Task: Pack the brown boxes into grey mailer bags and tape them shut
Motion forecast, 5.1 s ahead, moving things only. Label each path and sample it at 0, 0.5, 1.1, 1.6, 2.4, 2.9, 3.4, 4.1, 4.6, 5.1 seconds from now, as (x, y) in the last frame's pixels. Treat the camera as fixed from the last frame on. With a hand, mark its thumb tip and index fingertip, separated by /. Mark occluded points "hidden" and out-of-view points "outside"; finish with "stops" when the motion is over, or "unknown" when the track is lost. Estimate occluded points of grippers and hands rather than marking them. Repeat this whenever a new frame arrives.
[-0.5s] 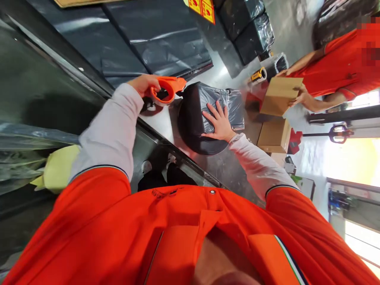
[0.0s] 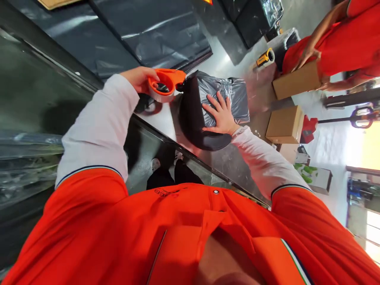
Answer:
box wrapped in grey mailer bag: (218, 101) (225, 97) (225, 97) (225, 97) (225, 97) (225, 97) (220, 100) (218, 101) (221, 101) (222, 132)
orange tape dispenser: (165, 84) (149, 84) (150, 85) (155, 80) (167, 107) (174, 123) (183, 109) (222, 158) (182, 67) (176, 96)
left hand: (157, 81)/(165, 80) (148, 76)/(155, 80) (146, 78)/(150, 79) (152, 72)/(157, 74) unknown
right hand: (202, 130)/(202, 108) (169, 92)/(171, 94) (171, 100)/(174, 95) (170, 83)/(174, 83) (180, 99)/(180, 100) (191, 99)/(187, 87) (204, 114)/(209, 92) (227, 90)/(220, 83) (243, 93)/(237, 101) (249, 107)/(236, 116)

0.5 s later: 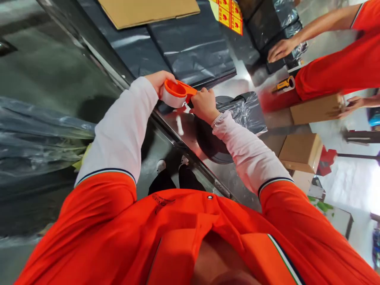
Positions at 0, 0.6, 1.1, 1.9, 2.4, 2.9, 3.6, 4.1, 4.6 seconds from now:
box wrapped in grey mailer bag: (245, 115) (245, 115) (245, 115) (245, 115) (245, 115) (238, 116) (235, 116) (239, 117) (235, 146)
orange tape dispenser: (177, 93) (177, 93) (182, 90) (187, 115) (191, 130) (201, 119) (232, 173) (209, 83) (200, 107)
right hand: (193, 102)/(194, 103) (192, 109)/(196, 105) (194, 95)/(198, 95) (201, 109)/(200, 110) (213, 111)/(211, 100) (220, 127)/(228, 107) (247, 108)/(240, 101) (261, 113)/(254, 120) (265, 127)/(251, 134)

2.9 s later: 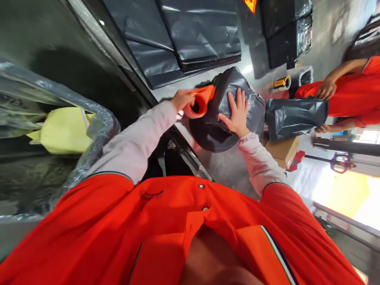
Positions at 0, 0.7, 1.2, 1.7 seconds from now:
box wrapped in grey mailer bag: (237, 105) (234, 105) (237, 106) (230, 136)
orange tape dispenser: (199, 101) (223, 161) (214, 60) (200, 86)
left hand: (189, 114)/(198, 105) (215, 160)/(227, 156) (224, 70)/(221, 71) (201, 92)/(199, 84)
right hand: (217, 113)/(229, 93) (248, 97)/(242, 89) (259, 106)/(251, 112) (260, 121)/(245, 126)

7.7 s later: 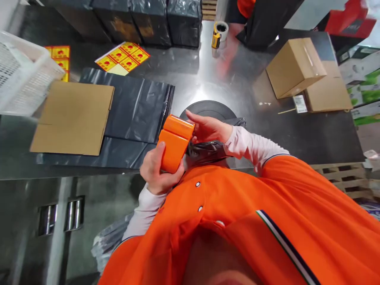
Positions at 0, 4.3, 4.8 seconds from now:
box wrapped in grey mailer bag: (211, 149) (193, 71) (180, 44)
left hand: (180, 161)/(163, 143) (192, 77)/(196, 87) (193, 63)/(197, 68)
right hand: (174, 115)/(186, 130) (211, 68)/(215, 62) (213, 78)/(210, 76)

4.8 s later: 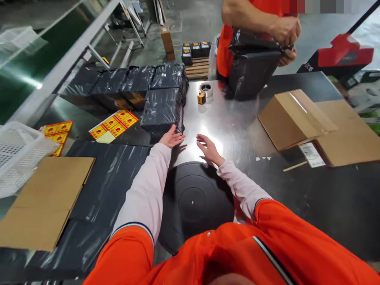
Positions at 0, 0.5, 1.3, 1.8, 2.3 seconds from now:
orange tape dispenser: hidden (252, 227) (209, 160) (226, 186) (131, 213)
taped brown cardboard box: (295, 119) (295, 119) (276, 183) (285, 230) (187, 208)
left hand: (174, 126)/(179, 129) (252, 252)/(253, 226) (216, 178)/(221, 170) (228, 203)/(236, 192) (135, 222)/(120, 208)
right hand: (194, 142)/(194, 136) (305, 125)/(327, 129) (298, 214)/(295, 185) (343, 257)/(295, 213) unknown

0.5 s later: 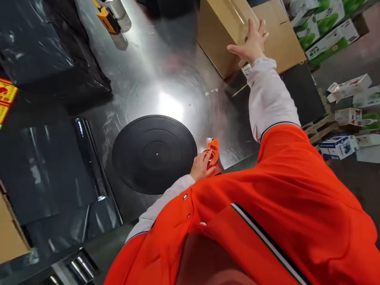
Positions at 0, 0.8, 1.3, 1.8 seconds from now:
orange tape dispenser: (211, 153) (147, 106) (172, 126) (81, 188)
taped brown cardboard box: (229, 32) (220, 111) (229, 142) (148, 160)
left hand: (213, 167)/(211, 152) (164, 124)/(167, 115) (180, 140)/(185, 129) (92, 191)/(62, 189)
right hand: (233, 36)/(254, 39) (237, 128)/(233, 106) (258, 140)/(234, 127) unknown

